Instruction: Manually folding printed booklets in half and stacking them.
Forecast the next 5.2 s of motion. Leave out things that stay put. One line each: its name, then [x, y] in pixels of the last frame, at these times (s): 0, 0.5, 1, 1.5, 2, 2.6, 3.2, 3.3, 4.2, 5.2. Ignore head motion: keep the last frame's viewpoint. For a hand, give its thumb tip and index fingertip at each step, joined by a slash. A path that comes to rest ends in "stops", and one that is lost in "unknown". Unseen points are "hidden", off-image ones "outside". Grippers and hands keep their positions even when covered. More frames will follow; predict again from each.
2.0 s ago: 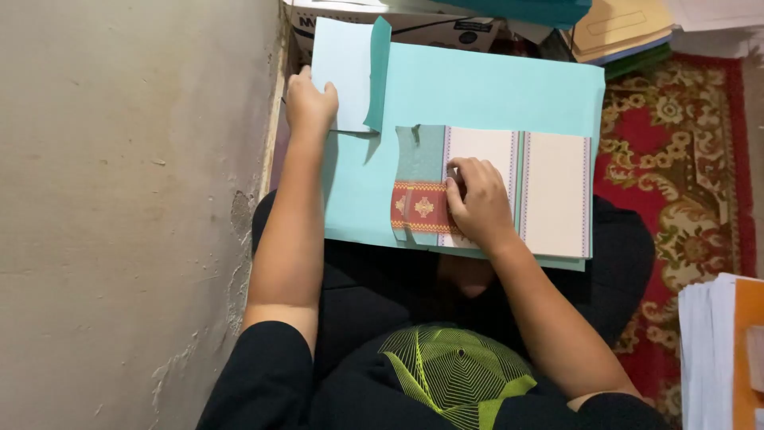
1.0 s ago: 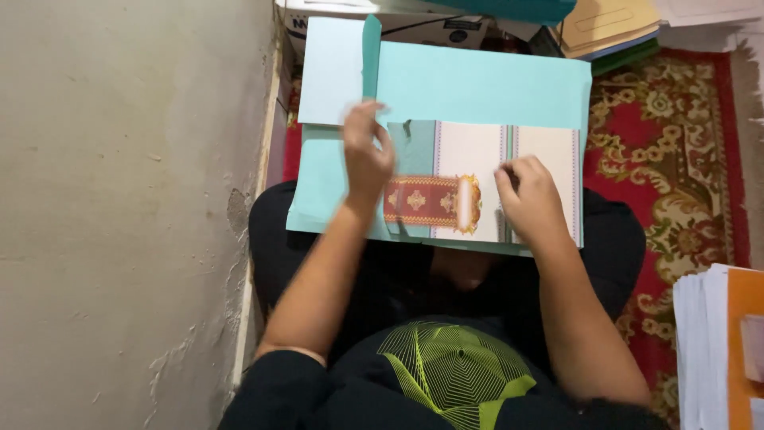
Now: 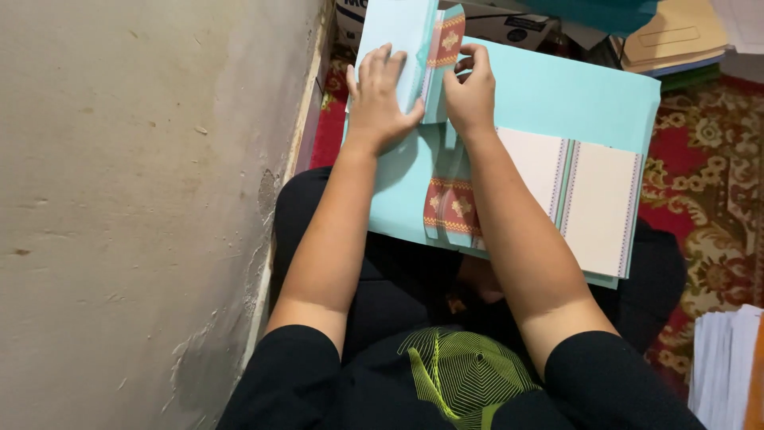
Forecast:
teal and white printed booklet: [531, 199] [531, 199] [531, 199] [531, 199] [531, 199] [534, 201] [543, 197] [542, 197] [521, 202] [515, 198]
left hand: [419, 102]/[402, 55] [416, 101]/[410, 88] [420, 107]/[415, 65] [428, 101]/[411, 69] [534, 220]/[553, 193] [548, 244]/[567, 211] [548, 239]/[561, 205] [547, 239]/[561, 205] [535, 205]/[547, 212] [523, 204]/[527, 150]
right hand: [450, 71]/[457, 51] [433, 73]/[435, 67] [434, 75]/[436, 31] [492, 165]/[497, 123] [614, 262]/[642, 245] [599, 260]/[624, 240] [631, 258]/[657, 228] [631, 255]/[655, 227] [538, 257]/[562, 218] [551, 249]/[554, 220]

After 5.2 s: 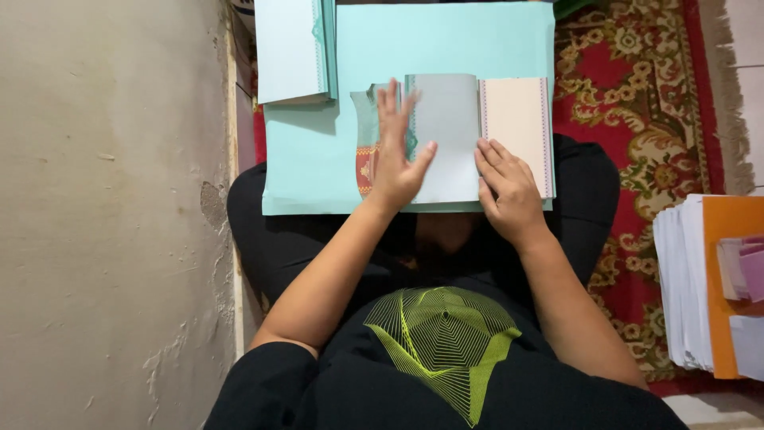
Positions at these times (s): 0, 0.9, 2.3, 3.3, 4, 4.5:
teal and white printed booklet: [430, 140] [425, 143] [429, 146] [451, 150] [437, 141] [428, 145]
left hand: [433, 141]/[416, 88] [459, 124]/[464, 86] [460, 119]/[460, 81] [461, 129]/[484, 120] [440, 129]/[445, 98] [434, 132]/[435, 87]
right hand: [479, 179]/[474, 150] [467, 137]/[466, 103] [466, 123]/[474, 81] [503, 164]/[509, 155] [481, 174]/[498, 131] [465, 188]/[461, 156]

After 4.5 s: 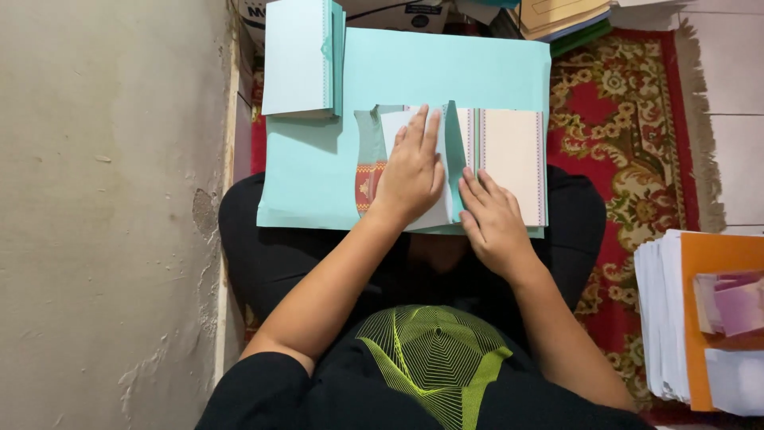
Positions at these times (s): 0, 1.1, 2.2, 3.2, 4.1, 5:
teal and white printed booklet: [429, 167] [427, 170] [431, 171] [427, 175] [427, 164] [309, 61]
left hand: [435, 156]/[438, 112] [444, 164]/[443, 125] [446, 164]/[447, 121] [455, 154]/[467, 118] [463, 212]/[472, 188] [336, 121]/[342, 99]
right hand: [463, 212]/[459, 180] [476, 216]/[459, 175] [464, 146]/[449, 111] [470, 218]/[463, 178] [490, 164]/[474, 155] [474, 168]/[469, 161]

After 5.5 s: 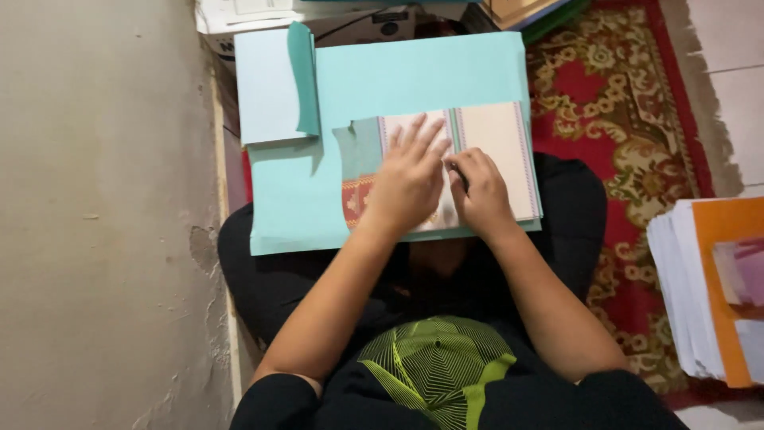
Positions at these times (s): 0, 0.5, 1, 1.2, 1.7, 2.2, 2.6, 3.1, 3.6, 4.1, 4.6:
teal and white printed booklet: [436, 170] [439, 174] [429, 176] [419, 173] [415, 176] [411, 172] [415, 175] [413, 176] [410, 176] [415, 174] [417, 173]
left hand: [438, 166]/[450, 140] [461, 188]/[463, 154] [460, 188]/[461, 159] [440, 184]/[451, 163] [439, 171]/[444, 137] [449, 153]/[456, 120] [444, 154]/[451, 121] [443, 150]/[444, 117] [440, 150]/[444, 117] [437, 149]/[447, 116] [460, 152]/[467, 162]
right hand: [448, 172]/[443, 165] [520, 204]/[534, 182] [481, 218]/[499, 168] [454, 243]/[456, 188] [468, 215]/[460, 180] [467, 222]/[456, 187] [465, 165]/[453, 127] [470, 176]/[452, 141] [473, 224]/[459, 187] [466, 219]/[479, 188] [463, 214]/[459, 214]

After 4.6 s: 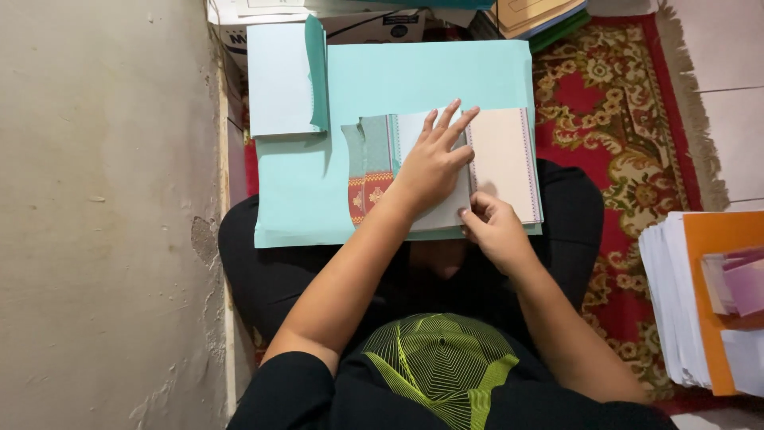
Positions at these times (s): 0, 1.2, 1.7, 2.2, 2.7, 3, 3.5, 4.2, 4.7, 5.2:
teal and white printed booklet: [418, 171] [414, 167] [401, 173] [402, 176] [406, 177] [401, 178] [403, 178] [404, 180] [403, 182] [413, 168]
left hand: [461, 151]/[467, 161] [382, 159]/[345, 117] [416, 161]/[418, 126] [423, 162]/[424, 128] [420, 168]/[417, 129] [418, 166]/[414, 128] [416, 167]/[413, 126] [414, 154]/[415, 117] [403, 159]/[413, 117] [413, 168]/[444, 150]
right hand: [462, 212]/[458, 212] [452, 189]/[461, 157] [434, 218]/[435, 186] [453, 209]/[431, 174] [443, 152]/[418, 119] [458, 212]/[432, 174] [442, 160]/[416, 123] [442, 161]/[418, 121] [447, 228]/[441, 195] [458, 195]/[457, 157]

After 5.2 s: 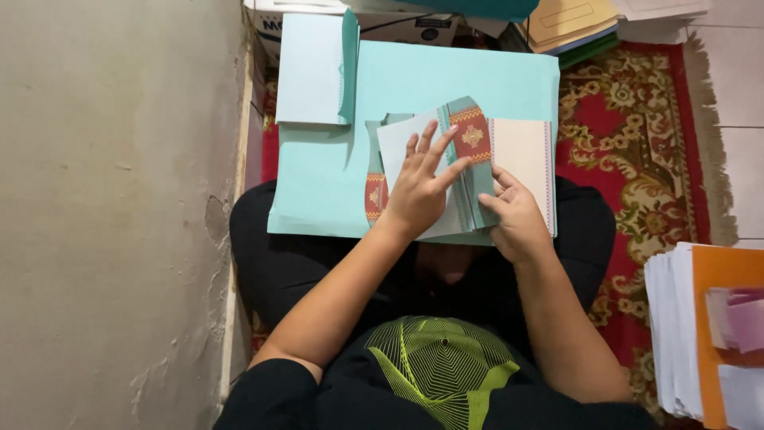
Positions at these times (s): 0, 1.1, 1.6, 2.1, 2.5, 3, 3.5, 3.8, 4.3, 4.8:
teal and white printed booklet: [437, 170] [417, 178] [417, 179] [418, 174] [420, 175] [422, 178] [424, 179] [402, 124] [402, 66] [454, 151]
left hand: [437, 169]/[471, 154] [439, 166]/[433, 130] [436, 164]/[428, 130] [437, 165]/[423, 126] [436, 163]/[428, 126] [439, 162]/[430, 126] [441, 240]/[460, 206] [415, 161]/[438, 137] [398, 128]/[426, 119] [375, 95]/[340, 83]
right hand: [479, 200]/[481, 163] [457, 199]/[442, 165] [456, 176]/[441, 142] [469, 231]/[457, 192] [456, 181]/[438, 145] [467, 230]/[455, 193] [490, 207]/[469, 199] [489, 200]/[473, 202] [498, 195]/[475, 187] [484, 169]/[499, 135]

